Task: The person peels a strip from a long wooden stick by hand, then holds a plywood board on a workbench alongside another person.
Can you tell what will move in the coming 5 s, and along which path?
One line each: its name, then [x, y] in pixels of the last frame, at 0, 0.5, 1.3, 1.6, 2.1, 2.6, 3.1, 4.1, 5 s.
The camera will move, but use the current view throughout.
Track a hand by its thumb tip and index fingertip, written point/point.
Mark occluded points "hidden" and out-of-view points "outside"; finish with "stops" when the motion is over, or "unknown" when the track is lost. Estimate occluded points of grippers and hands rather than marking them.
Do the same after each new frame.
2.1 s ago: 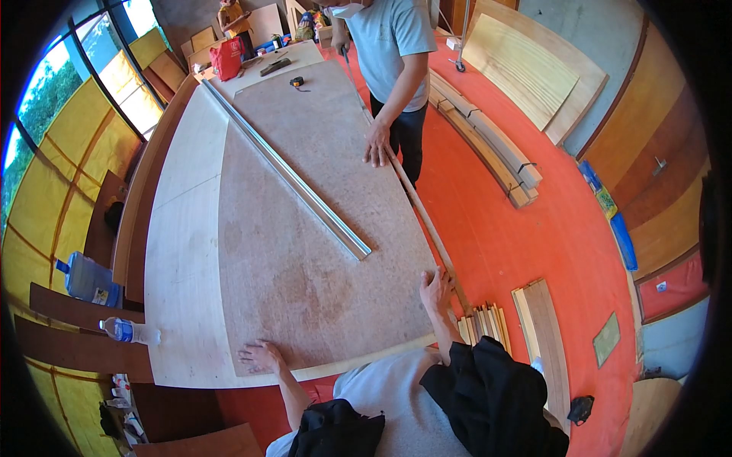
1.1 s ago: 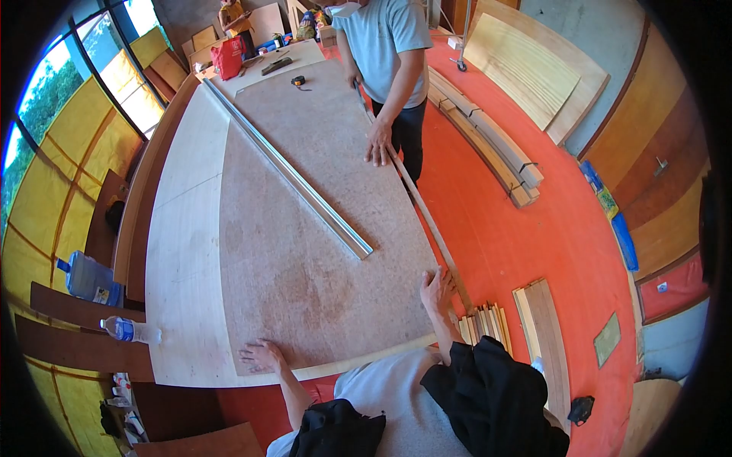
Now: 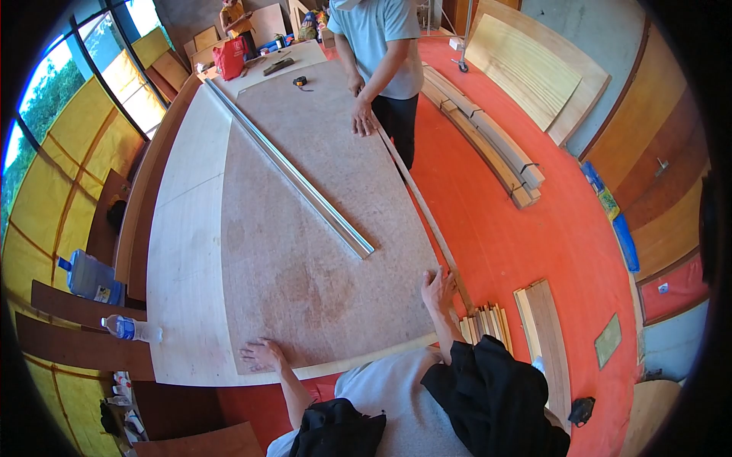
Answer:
large brown plywood board: [320, 223] [320, 222] [321, 221] [320, 219] [312, 212] stops
long thin wooden strip: [415, 194] [416, 193] [417, 193] [415, 191] [407, 182] [402, 178] stops
left hand: [259, 340]/[245, 345] [262, 337]/[248, 340] [262, 336]/[247, 340] [243, 336]/[230, 347] [231, 370]/[222, 362] [228, 351]/[218, 356] unknown

